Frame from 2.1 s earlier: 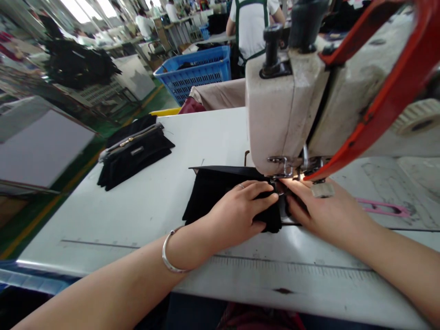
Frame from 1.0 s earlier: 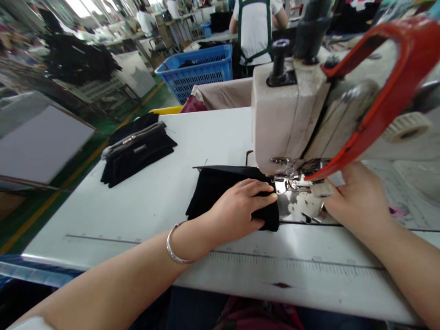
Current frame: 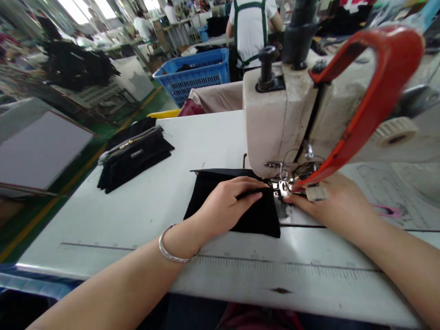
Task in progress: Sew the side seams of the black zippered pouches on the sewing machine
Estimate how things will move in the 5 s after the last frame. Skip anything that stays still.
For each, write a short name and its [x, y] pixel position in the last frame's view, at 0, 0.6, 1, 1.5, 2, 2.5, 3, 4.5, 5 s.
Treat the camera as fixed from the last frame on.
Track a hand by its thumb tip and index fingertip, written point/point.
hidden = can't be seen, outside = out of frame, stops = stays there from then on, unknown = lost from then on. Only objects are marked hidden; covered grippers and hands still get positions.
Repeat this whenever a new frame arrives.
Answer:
black zippered pouch: [232, 199] [229, 192] [231, 190] [232, 191] [231, 191] [231, 178] [231, 167] [253, 245] [252, 237]
left hand: [261, 197]/[271, 191] [259, 208]/[274, 200] [268, 222]/[275, 219] [272, 222]/[279, 221] [270, 225]/[277, 224] [262, 206]/[272, 208] [263, 186]/[269, 191] [251, 201]/[269, 194] [272, 299]/[283, 294]
right hand: [293, 200]/[294, 195] [289, 233]/[271, 230] [289, 238]/[275, 232] [292, 237]/[281, 234] [293, 232]/[279, 227] [288, 219]/[274, 207] [284, 210]/[274, 199] [291, 222]/[271, 212] [310, 290]/[304, 295]

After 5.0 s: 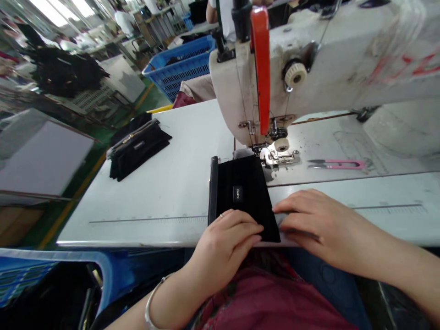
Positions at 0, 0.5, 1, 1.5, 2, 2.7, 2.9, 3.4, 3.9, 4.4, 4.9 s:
black zippered pouch: [242, 197] [243, 197] [243, 197] [244, 198] [243, 199] [238, 184] [236, 177] [235, 157] [230, 140] [227, 135] [213, 156]
left hand: [258, 237]/[267, 233] [263, 247]/[273, 241] [262, 248]/[275, 238] [262, 248]/[273, 238] [263, 212]/[269, 196] [266, 212]/[266, 200] [257, 218]/[263, 217] [253, 190]/[260, 191] [251, 168]/[257, 168] [250, 158]/[255, 160] [252, 165]/[255, 167]
right hand: [288, 228]/[283, 232] [283, 246]/[274, 249] [286, 252]/[277, 250] [285, 249]/[284, 248] [287, 251]/[273, 250] [281, 228]/[266, 232] [277, 217]/[264, 219] [271, 195]/[261, 193] [268, 174]/[260, 167] [267, 171]/[260, 165] [270, 173]/[263, 170]

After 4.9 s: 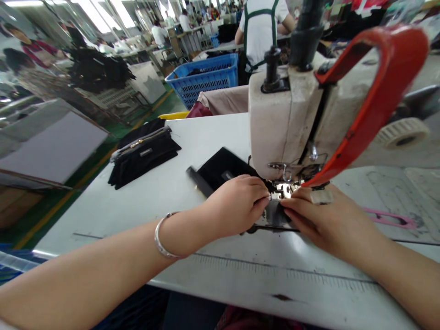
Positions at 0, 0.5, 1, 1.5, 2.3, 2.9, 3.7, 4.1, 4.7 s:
black zippered pouch: [225, 179] [244, 232] [236, 217] [236, 215] [235, 214] [234, 192] [233, 178] [235, 181] [235, 181]
left hand: [269, 198]/[272, 199] [265, 212]/[277, 203] [282, 251]/[285, 227] [272, 243]/[279, 230] [273, 248]/[283, 232] [272, 216]/[279, 205] [269, 205]/[272, 195] [271, 211]/[275, 207] [274, 210]/[279, 208]
right hand: [290, 210]/[282, 205] [299, 219]/[277, 212] [299, 214]/[288, 216] [296, 223]/[283, 222] [299, 225]/[281, 221] [296, 215]/[279, 202] [292, 205]/[295, 198] [290, 214]/[281, 210] [293, 210]/[284, 213]

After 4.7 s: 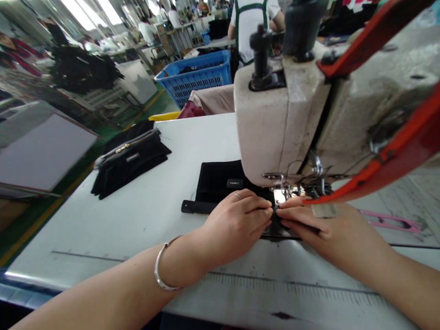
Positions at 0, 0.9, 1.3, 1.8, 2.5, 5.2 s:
black zippered pouch: [229, 188] [229, 189] [229, 187] [228, 176] [228, 176] hidden
left hand: [272, 218]/[277, 215] [273, 218]/[275, 218] [271, 216]/[276, 219] [271, 202]/[273, 204] [271, 199]/[273, 203] [125, 172]/[121, 169]
right hand: [292, 219]/[282, 220] [288, 222]/[279, 218] [286, 219]/[278, 217] [293, 205]/[278, 208] [292, 202]/[278, 204] unknown

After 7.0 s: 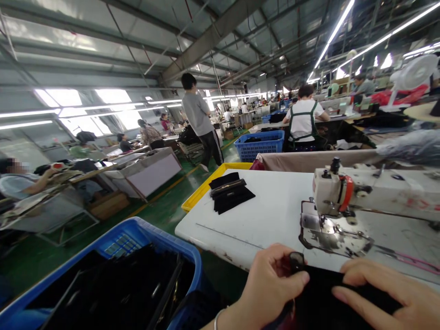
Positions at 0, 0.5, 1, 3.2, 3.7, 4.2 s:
black zippered pouch: [330, 301] [347, 317] [342, 308] [280, 236] [284, 237] [296, 230]
left hand: [318, 283]/[306, 265] [312, 274]/[307, 259] [306, 263]/[303, 257] [306, 223]/[310, 224] [308, 219]/[309, 218] [322, 211]/[322, 209]

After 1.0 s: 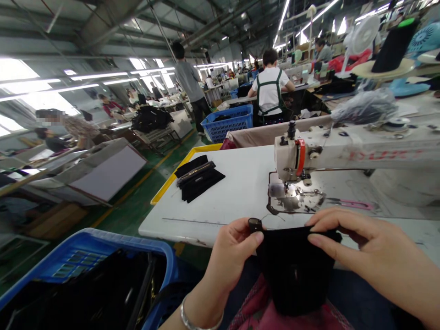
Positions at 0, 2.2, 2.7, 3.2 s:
black zippered pouch: [296, 266] [249, 211] [253, 211] [264, 202]
left hand: [266, 234]/[264, 229] [271, 194]/[275, 194] [273, 190]/[275, 189] [285, 180]/[286, 178]

